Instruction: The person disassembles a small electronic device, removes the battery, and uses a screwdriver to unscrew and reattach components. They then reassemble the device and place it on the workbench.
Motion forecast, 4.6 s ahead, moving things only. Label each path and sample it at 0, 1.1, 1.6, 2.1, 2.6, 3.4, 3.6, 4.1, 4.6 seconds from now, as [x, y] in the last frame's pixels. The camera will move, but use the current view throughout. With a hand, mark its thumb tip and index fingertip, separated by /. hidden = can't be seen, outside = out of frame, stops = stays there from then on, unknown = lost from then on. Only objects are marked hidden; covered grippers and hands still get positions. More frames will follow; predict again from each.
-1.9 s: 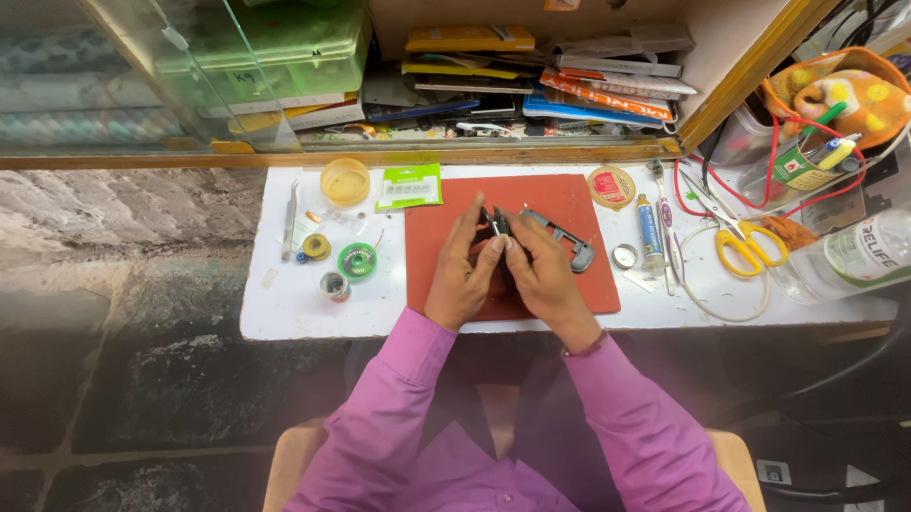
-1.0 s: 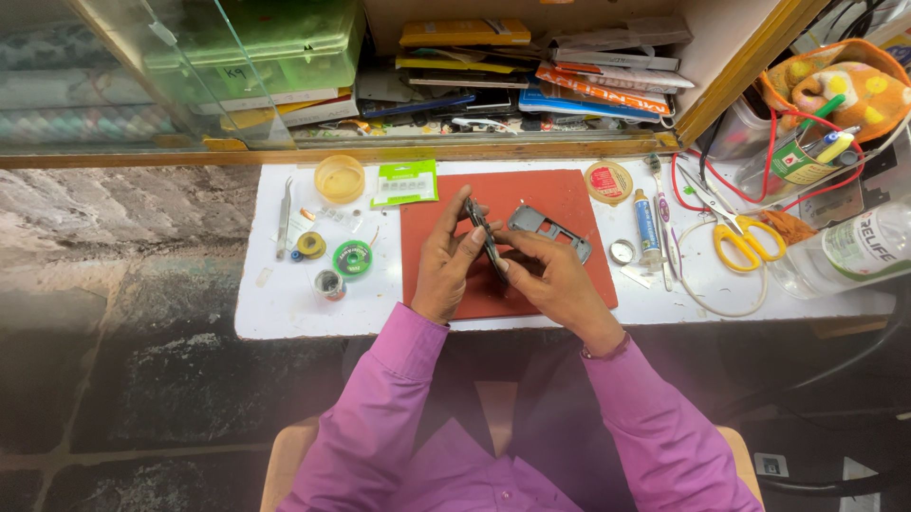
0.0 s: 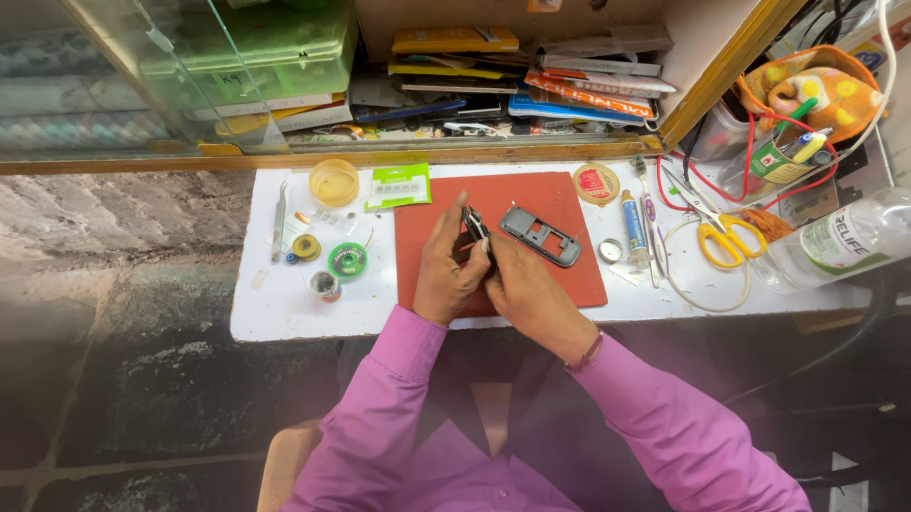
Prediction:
black phone front casing with keypad: [474, 226] [492, 240] [486, 245] [482, 236] [482, 231] stops
teal phone circuit board with screen: [478, 226] [499, 238] [490, 245] [487, 238] [488, 232] [488, 228] [490, 230] [497, 228] [498, 228]
left hand: [484, 243]/[464, 191] [505, 263]/[490, 220] [492, 262]/[481, 211] [493, 258]/[480, 206] [490, 250]/[480, 197] [489, 247]/[476, 195] [491, 244]/[479, 196] [490, 247]/[487, 197] [497, 249]/[490, 200]
right hand: [494, 275]/[490, 249] [506, 246]/[505, 213] [498, 261]/[482, 221] [498, 257]/[485, 218] [502, 251]/[485, 207] [506, 248]/[488, 204] [506, 248]/[489, 206] [501, 261]/[506, 192] [502, 255]/[500, 212]

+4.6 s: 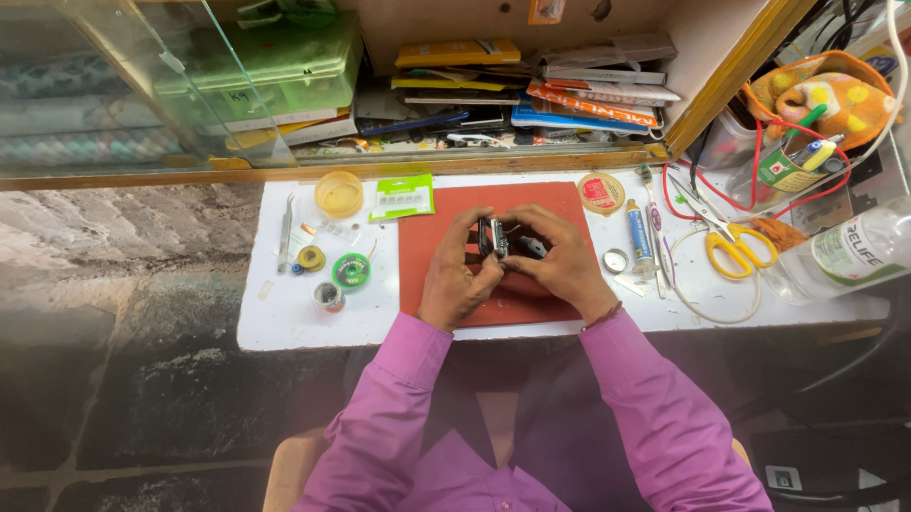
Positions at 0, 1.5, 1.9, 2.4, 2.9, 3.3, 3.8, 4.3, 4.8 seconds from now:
black phone front casing with keypad: [484, 238] [464, 232] [464, 227] [480, 230] [454, 232] [424, 252] stops
teal phone circuit board with screen: [498, 238] [527, 235] [532, 233] [521, 237] [540, 233] [529, 240] [523, 238] [517, 249] [514, 242]
left hand: [496, 258]/[490, 210] [477, 243]/[446, 197] [481, 246]/[446, 191] [489, 245]/[462, 189] [445, 221]/[427, 190] [522, 292]/[512, 228] [514, 272]/[509, 247] [506, 237]/[506, 216] [506, 247]/[500, 237]
right hand: [502, 264]/[500, 221] [533, 239]/[533, 208] [530, 245]/[538, 207] [519, 248]/[523, 212] [564, 226]/[530, 218] [558, 227]/[522, 219] [558, 228]/[519, 224] [529, 244]/[507, 230] [529, 249]/[530, 230]

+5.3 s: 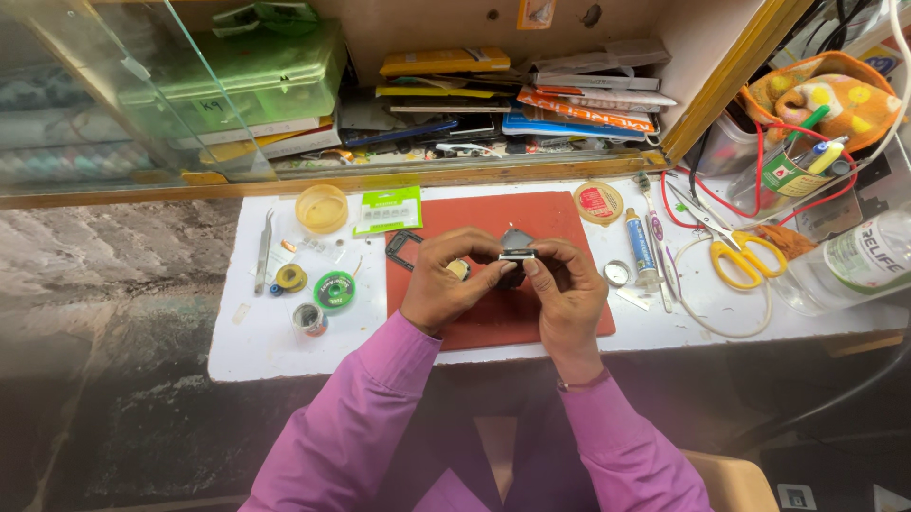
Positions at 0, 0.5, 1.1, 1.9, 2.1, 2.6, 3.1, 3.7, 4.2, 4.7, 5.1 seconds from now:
black phone front casing with keypad: [413, 252] [413, 252] [413, 252] [413, 252] [413, 252] [430, 286] [447, 301] [449, 329] [437, 343] [407, 332] [408, 333]
teal phone circuit board with screen: [517, 259] [518, 266] [518, 266] [517, 272] [584, 247] [592, 245] [578, 238] [536, 253] [519, 250] [475, 295] [477, 300]
left hand: [506, 267]/[502, 255] [507, 273]/[507, 262] [510, 270]/[507, 263] [470, 228]/[481, 250] [427, 213]/[423, 220] [480, 273]/[412, 237] [453, 301]/[448, 249] [481, 303]/[466, 261] [456, 325]/[440, 253] [418, 304]/[428, 290] [414, 312]/[427, 284]
right hand: [529, 265]/[537, 250] [530, 271]/[531, 259] [527, 270]/[529, 257] [505, 277]/[508, 255] [575, 251]/[577, 230] [602, 252]/[588, 232] [593, 252]/[570, 227] [517, 276]/[544, 229] [540, 255]/[515, 231] [489, 311]/[480, 287] [490, 317]/[482, 290]

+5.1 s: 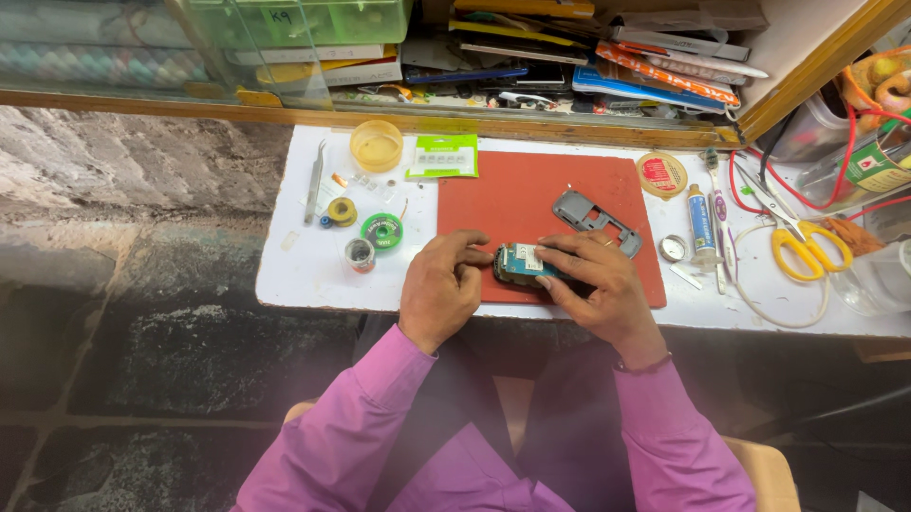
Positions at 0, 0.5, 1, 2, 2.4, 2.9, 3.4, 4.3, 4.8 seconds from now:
black phone front casing with keypad: [524, 276] [526, 276] [531, 275] [533, 274] [533, 275] [532, 276] [536, 271] [554, 269] [545, 266]
teal phone circuit board with screen: [532, 262] [531, 262] [532, 265] [531, 264] [531, 265] [529, 267] [530, 266] [554, 264] [545, 261]
left hand: [464, 266]/[481, 239] [466, 265]/[482, 241] [480, 265]/[499, 247] [480, 268]/[500, 248] [481, 270]/[499, 252] [485, 272]/[501, 256] [506, 261]/[500, 243] [541, 269]/[543, 254] [535, 274]/[542, 255]
right hand: [543, 281]/[539, 251] [543, 282]/[537, 254] [543, 283]/[536, 254] [544, 284]/[536, 256] [541, 286]/[534, 257] [540, 290]/[534, 260] [534, 293]/[533, 264] [573, 273]/[573, 256] [578, 267]/[580, 244]

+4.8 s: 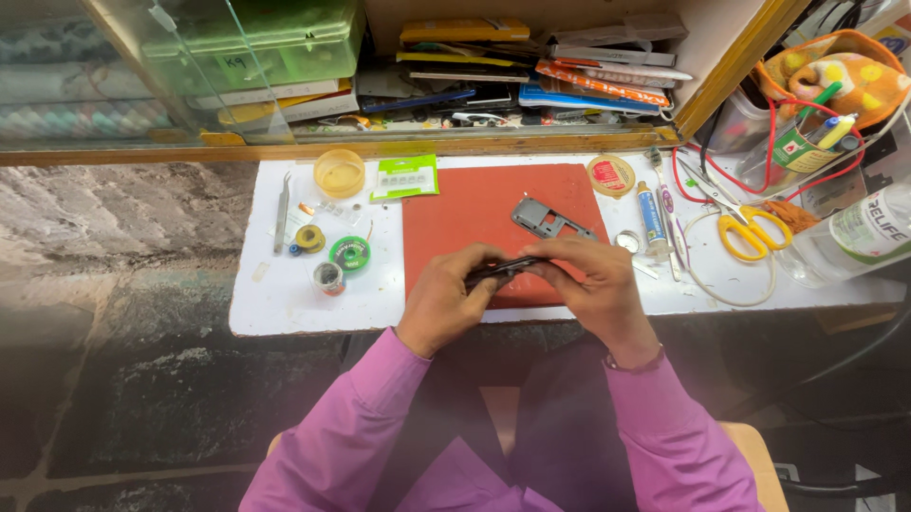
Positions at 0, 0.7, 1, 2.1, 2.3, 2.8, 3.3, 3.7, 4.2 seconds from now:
black phone front casing with keypad: [504, 270] [459, 248] [458, 253] [506, 262] [500, 265] [502, 250] [513, 253] [504, 256] [500, 258]
teal phone circuit board with screen: [504, 266] [459, 245] [469, 261] hidden hidden [515, 248] hidden hidden hidden
grey phone back frame: [552, 223] [546, 214] [462, 247] [506, 258] [500, 260] [502, 245] [513, 247] [504, 252] [500, 252]
left hand: [497, 279]/[502, 261] [421, 219]/[459, 207] [423, 221]/[456, 208] [488, 270]/[490, 249] [484, 268]/[486, 249] [469, 241]/[476, 215] [484, 257]/[482, 237] [487, 266]/[482, 240] [485, 266]/[480, 244]
right hand: [534, 269]/[533, 247] [542, 242]/[562, 219] [457, 275]/[484, 241] [525, 272]/[527, 246] [522, 265]/[523, 247] [540, 257]/[535, 238] [528, 264]/[527, 235] [531, 265]/[527, 241] [514, 267]/[519, 250]

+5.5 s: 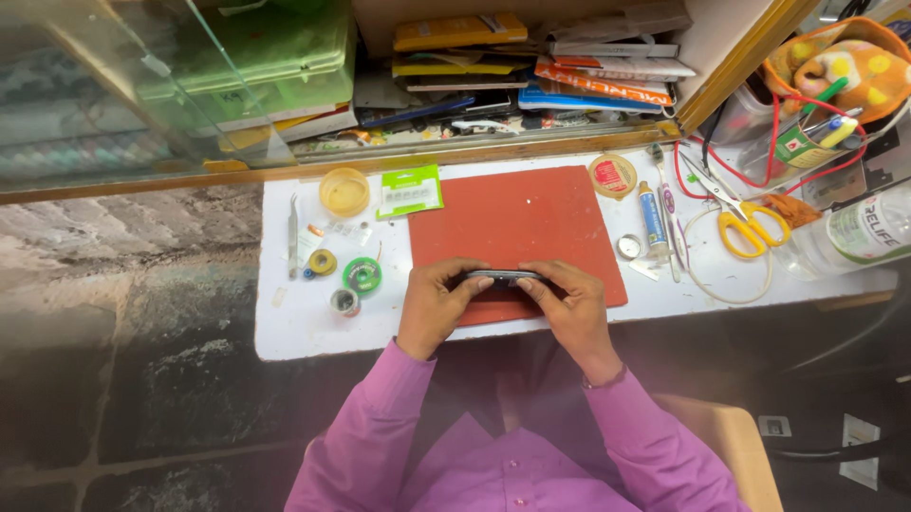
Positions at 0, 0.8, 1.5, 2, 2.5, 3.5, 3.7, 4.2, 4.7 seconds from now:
right hand: [523, 281]/[524, 266] [694, 214]/[690, 198] outside outside [887, 85]/[897, 83] [829, 74]/[830, 73] [555, 223]/[558, 218] [528, 222]/[525, 212] [712, 203]/[718, 185]

